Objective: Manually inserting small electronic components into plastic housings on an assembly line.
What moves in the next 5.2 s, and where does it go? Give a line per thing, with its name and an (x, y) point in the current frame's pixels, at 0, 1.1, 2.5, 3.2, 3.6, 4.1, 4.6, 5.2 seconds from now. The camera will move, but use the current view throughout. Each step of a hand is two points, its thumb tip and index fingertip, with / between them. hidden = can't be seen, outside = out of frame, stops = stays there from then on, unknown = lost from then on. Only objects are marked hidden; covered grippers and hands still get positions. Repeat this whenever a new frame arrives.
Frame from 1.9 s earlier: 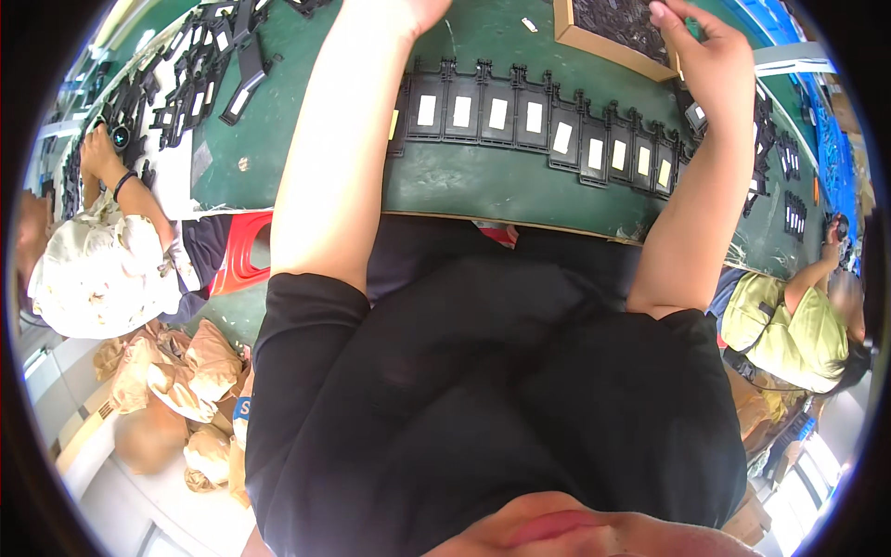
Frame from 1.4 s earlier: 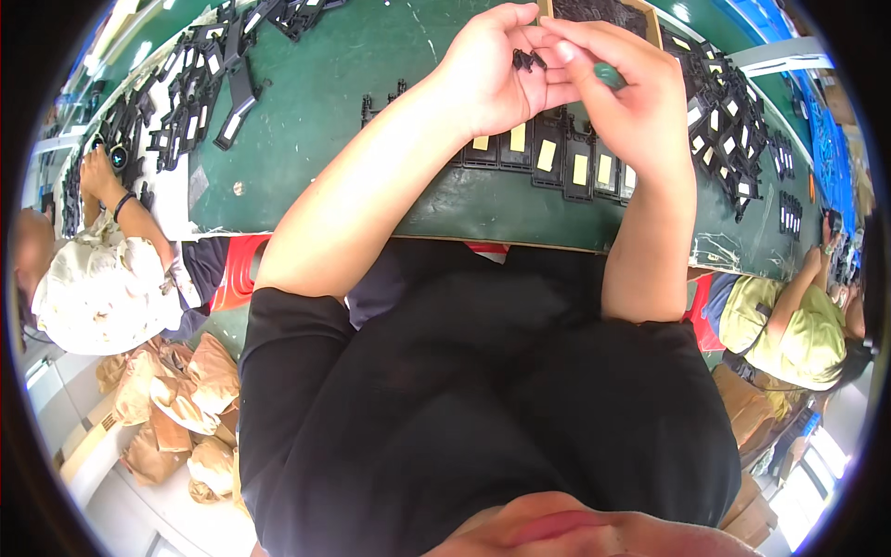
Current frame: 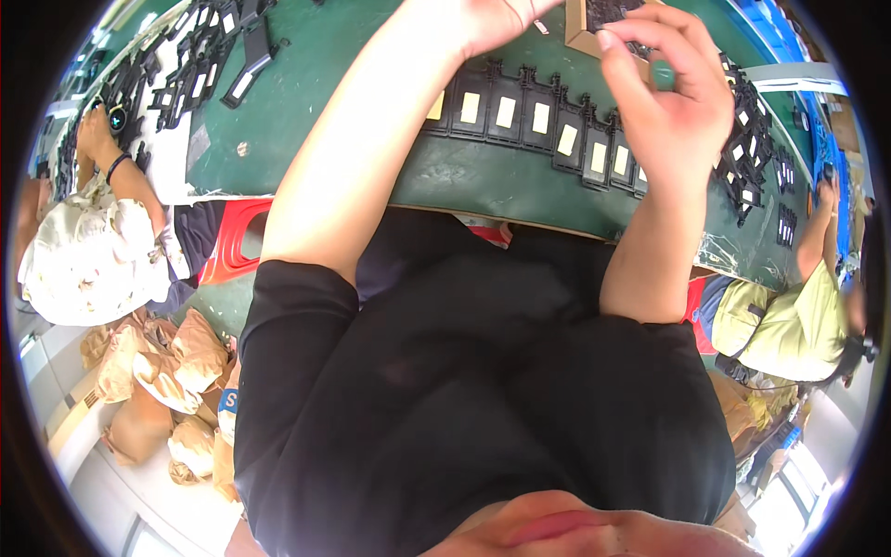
green-handled screwdriver: hidden (534, 89) hidden (603, 62) (562, 55) (507, 52) (498, 70) (493, 85)
handful of small black clips: hidden hidden hidden (548, 37) (536, 21) hidden hidden hidden
left hand: outside outside outside outside/(625, 32) outside/(607, 20) outside outside outside
right hand: (603, 45)/(612, 35) (518, 87)/(517, 82) (601, 41)/(598, 33) (576, 43)/(573, 25) (600, 30)/(604, 23) (487, 63)/(489, 52) (489, 80)/(487, 71) (486, 87)/(483, 78)

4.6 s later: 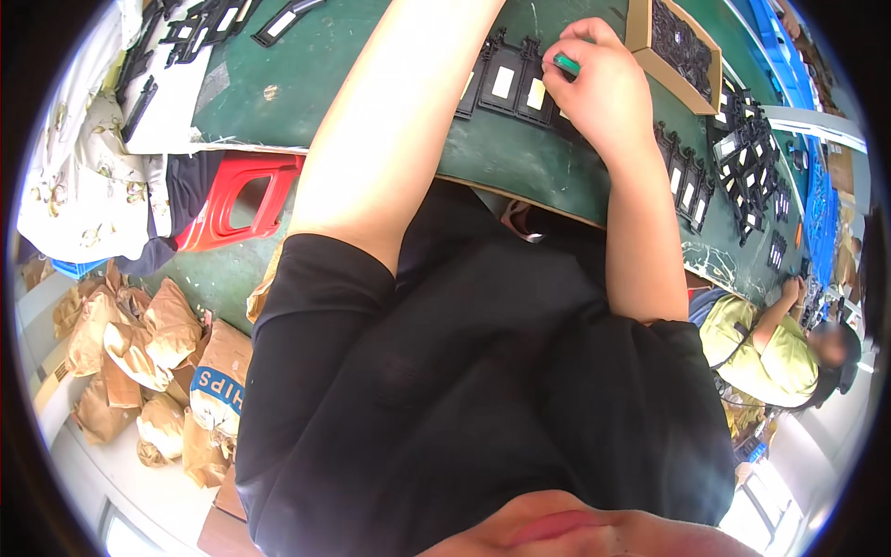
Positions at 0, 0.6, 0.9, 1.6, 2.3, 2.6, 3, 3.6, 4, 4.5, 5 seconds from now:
green-handled screwdriver: (564, 63) (556, 75) (599, 70) (678, 66) (668, 66) (673, 65) (669, 66) (697, 78) (550, 40) (523, 50) (520, 76)
left hand: outside outside outside outside/(684, 37) outside/(676, 30) outside/(685, 36) outside/(680, 30) outside outside outside outside
right hand: (553, 70)/(553, 61) (549, 76)/(547, 66) (574, 54)/(570, 43) (660, 37)/(662, 15) (652, 43)/(651, 32) (653, 39)/(658, 34) (649, 49)/(657, 46) (658, 44)/(669, 40) (540, 51)/(541, 42) (509, 46)/(509, 36) (515, 74)/(522, 67)

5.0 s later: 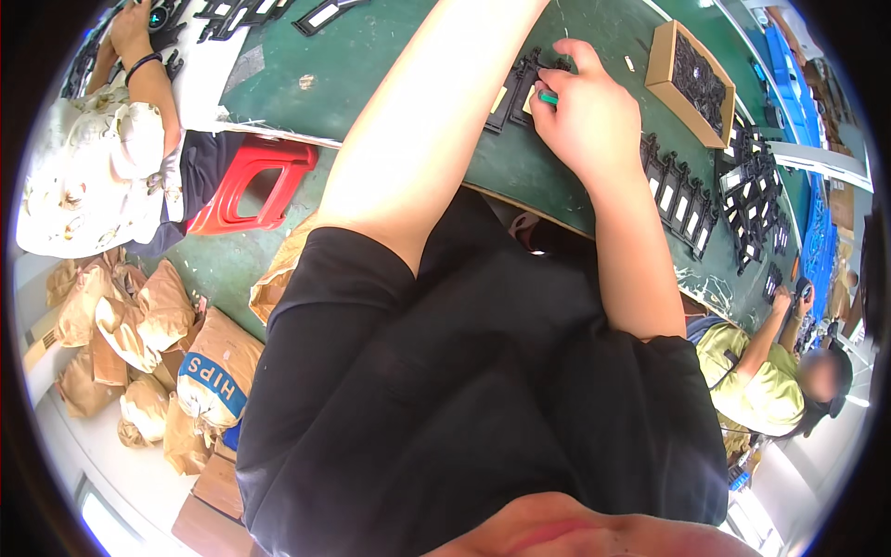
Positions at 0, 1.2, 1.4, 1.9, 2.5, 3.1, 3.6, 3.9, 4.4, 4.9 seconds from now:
green-handled screwdriver: (547, 97) (657, 64) (697, 85) (530, 62) (523, 79) (631, 196) (689, 296) (702, 290) (728, 278) (715, 269)
left hand: outside outside/(680, 19) outside outside outside outside (739, 70)/(718, 89) (733, 28)/(722, 40) (710, 223)/(722, 208) (696, 227)/(703, 211)
right hand: (543, 95)/(550, 89) (631, 40)/(641, 32) (658, 53)/(666, 41) (517, 66)/(516, 59) (516, 82)/(517, 71) (599, 87)/(590, 73) (725, 264)/(673, 261) (736, 277)/(691, 283) (734, 250)/(728, 239) (711, 241)/(710, 241)

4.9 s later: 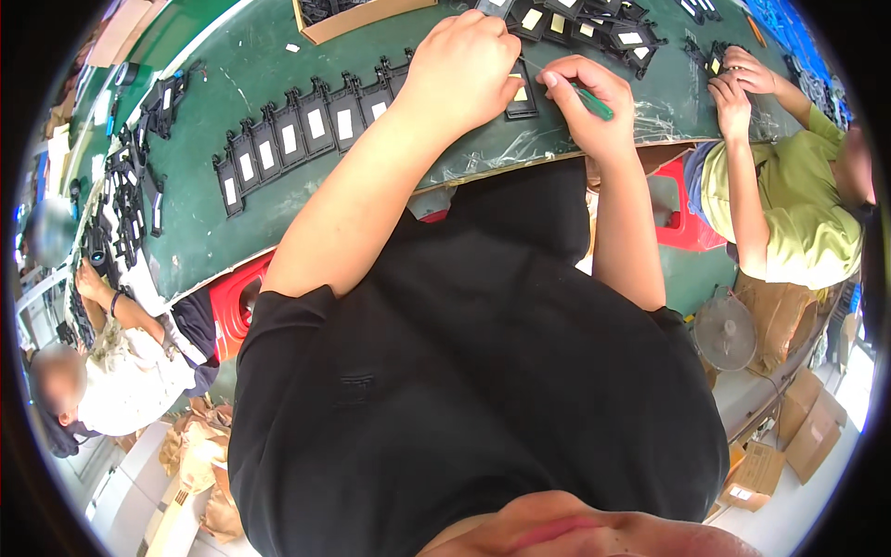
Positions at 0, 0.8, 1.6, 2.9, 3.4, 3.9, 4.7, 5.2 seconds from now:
green-handled screwdriver: (588, 99) (580, 105) (587, 108) (583, 108) (586, 101) (598, 100) (582, 93) (568, 85)
left hand: (511, 80)/(500, 59) (518, 82)/(504, 69) (515, 82)/(500, 65) (517, 77)/(502, 67) (516, 77)/(501, 64) (518, 77)/(514, 39) stops

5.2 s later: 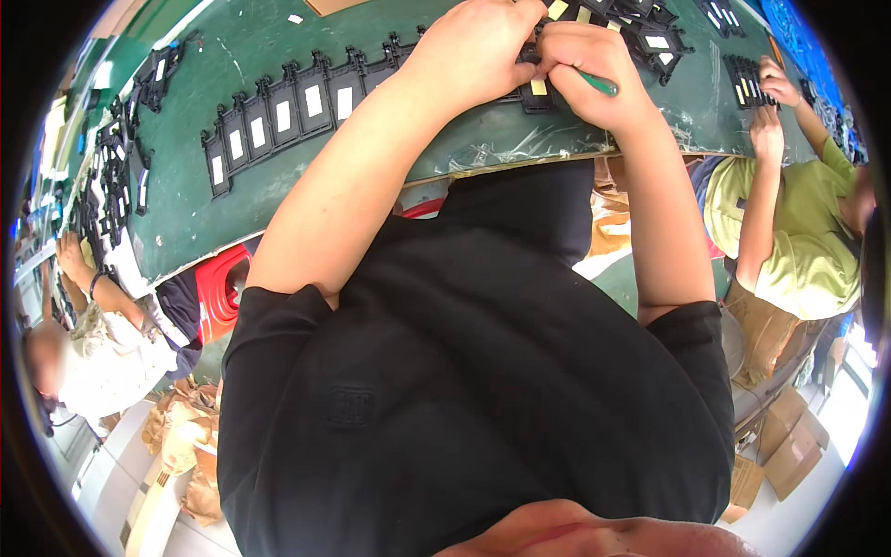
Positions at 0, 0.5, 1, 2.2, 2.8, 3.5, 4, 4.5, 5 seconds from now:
green-handled screwdriver: (592, 81) (624, 126) (663, 142) (591, 103) (589, 101) (583, 94) (556, 43) (614, 115) (652, 133)
black plastic housing with label: (537, 86) (550, 78) hidden (676, 95) stops
black plastic housing with label: hidden (500, 75) (503, 86) (505, 89) (504, 90) (502, 91) (503, 92) (540, 92) (623, 87)
black plastic housing with label: hidden hidden hidden hidden hidden hidden hidden (473, 83) (513, 89)
left hand: (535, 61)/(535, 28) (497, 62)/(493, 27) (504, 79)/(487, 59) (503, 79)/(484, 63) (506, 76)/(495, 40) (509, 75)/(496, 32) (504, 69)/(495, 34) (476, 65)/(484, 25) (511, 84)/(498, 46)
right hand: (556, 67)/(555, 67) (599, 103)/(589, 95) (635, 79)/(622, 73) (549, 66)/(534, 69) (540, 71)/(533, 66) (535, 67)/(531, 74) (513, 40)/(512, 58) (577, 92)/(575, 93) (630, 72)/(629, 81)

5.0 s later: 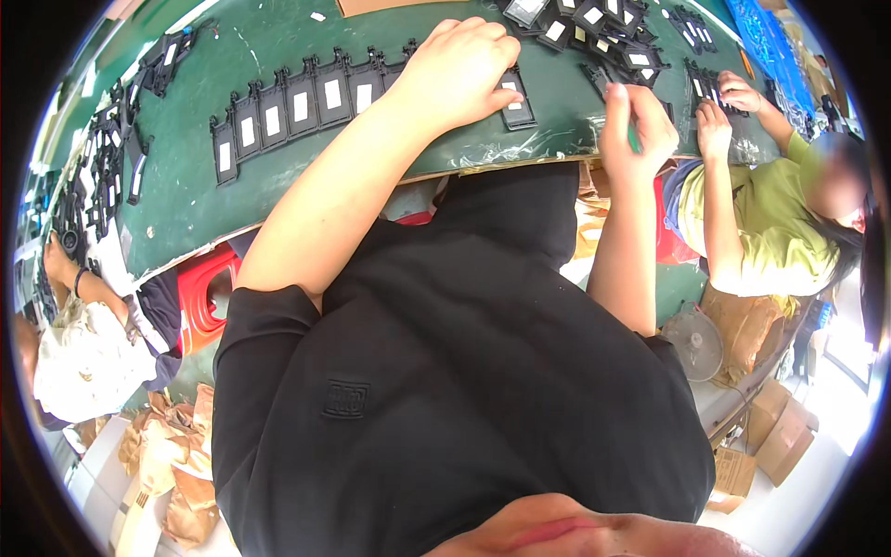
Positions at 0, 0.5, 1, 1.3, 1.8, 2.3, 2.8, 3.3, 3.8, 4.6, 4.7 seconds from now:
green-handled screwdriver: (633, 136) (574, 126) (576, 119) (580, 123) (580, 108) (582, 115) (577, 114) (573, 89) (562, 136) (595, 121) (577, 124)
black plastic housing with label: (514, 97) (513, 100) (515, 102) (514, 102) (514, 100) (515, 103) (515, 101) (516, 104) (515, 106) (588, 88) (597, 86)
left hand: (510, 94)/(501, 59) (514, 90)/(497, 76) (509, 94)/(491, 84) (510, 95)/(491, 82) (509, 94)/(491, 80) (511, 94)/(508, 48) (516, 93)/(505, 49) (513, 97)/(504, 54) (481, 87)/(510, 60) (440, 77)/(438, 47) (451, 81)/(443, 51)
right hand: (616, 84)/(614, 92) (536, 94)/(532, 92) (541, 90)/(532, 89) (545, 92)/(536, 89) (541, 84)/(532, 86) (536, 93)/(530, 90) (533, 93)/(527, 91) (530, 81)/(516, 87) (530, 112)/(526, 106) (573, 79)/(568, 72) (537, 86)/(522, 84)

